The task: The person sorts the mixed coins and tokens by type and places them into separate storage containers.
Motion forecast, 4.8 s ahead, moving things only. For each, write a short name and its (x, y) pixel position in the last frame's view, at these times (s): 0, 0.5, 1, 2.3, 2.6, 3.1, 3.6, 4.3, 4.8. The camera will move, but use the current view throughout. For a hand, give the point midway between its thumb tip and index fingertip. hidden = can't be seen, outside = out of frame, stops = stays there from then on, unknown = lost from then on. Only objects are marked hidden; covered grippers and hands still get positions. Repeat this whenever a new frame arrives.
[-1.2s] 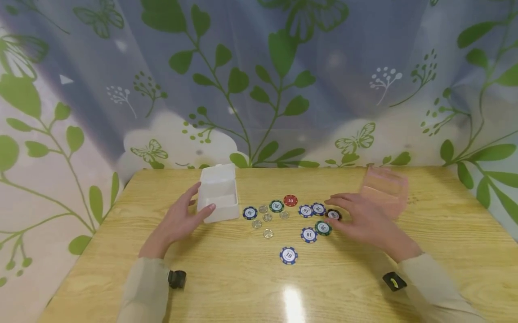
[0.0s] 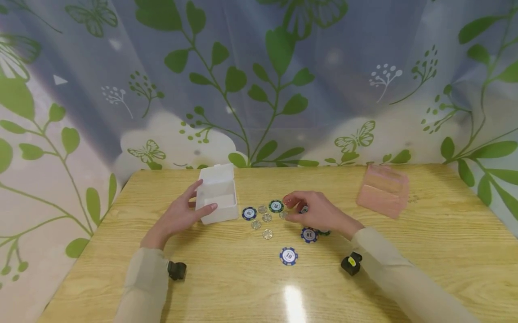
silver coin: (283, 215) (283, 215) (284, 215) (284, 213) (284, 214) (286, 217) (285, 210) (272, 202) (262, 198)
right hand: (283, 208) (279, 206) (280, 209) (279, 212) (281, 214) (285, 218) (285, 211) (272, 199) (263, 194)

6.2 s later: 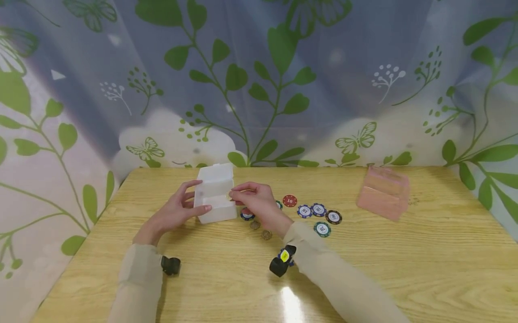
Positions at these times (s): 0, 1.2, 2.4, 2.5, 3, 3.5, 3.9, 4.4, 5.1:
right hand: (232, 190) (250, 185) (262, 222) (262, 224) (263, 228) (264, 230) stops

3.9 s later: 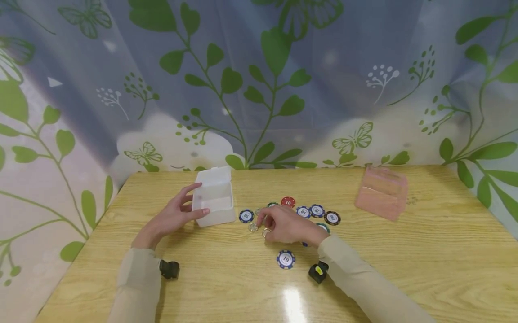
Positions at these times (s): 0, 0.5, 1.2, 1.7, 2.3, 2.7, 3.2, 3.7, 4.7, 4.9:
silver coin: (265, 233) (267, 232) (267, 233) (266, 234) (267, 230) (268, 224) (264, 216) (259, 206) (240, 195) (237, 194)
right hand: (264, 230) (264, 230) (265, 233) (266, 235) (268, 228) (269, 221) (264, 214) (259, 202) (242, 191) (239, 191)

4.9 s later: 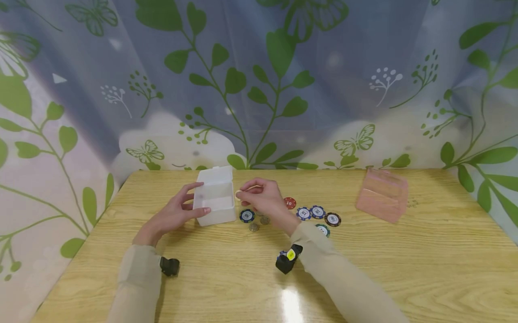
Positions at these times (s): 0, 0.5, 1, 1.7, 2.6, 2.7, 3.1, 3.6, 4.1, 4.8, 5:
silver coin: (239, 194) (230, 195) (228, 202) hidden hidden hidden hidden hidden hidden hidden hidden
right hand: (241, 191) (234, 191) (231, 191) (234, 191) (246, 193) (247, 194) (251, 202) (251, 218) (252, 222) (253, 226) (254, 227)

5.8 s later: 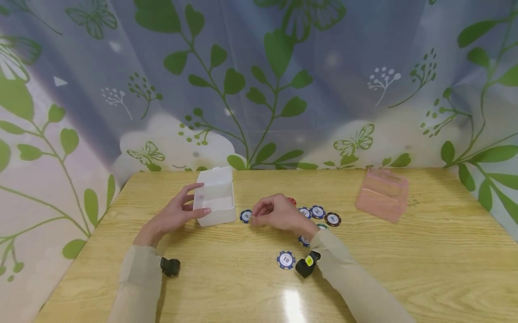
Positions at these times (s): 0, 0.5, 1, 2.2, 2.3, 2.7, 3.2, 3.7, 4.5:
silver coin: (253, 219) (252, 210) (247, 200) (229, 196) (229, 204) hidden hidden hidden hidden
right hand: (253, 217) (253, 207) (249, 196) (233, 192) (233, 191) (235, 190) (242, 188) (252, 186) (263, 189)

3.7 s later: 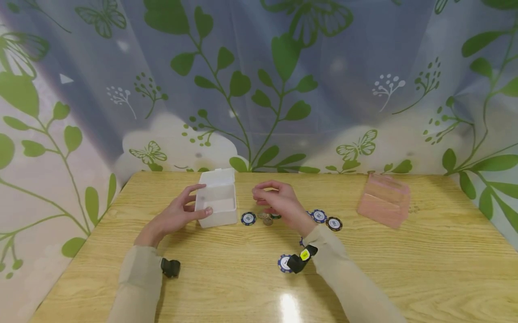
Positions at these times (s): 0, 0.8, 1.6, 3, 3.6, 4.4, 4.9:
right hand: (254, 188) (265, 191) (265, 212) (265, 220) (266, 221) (266, 218) (266, 212)

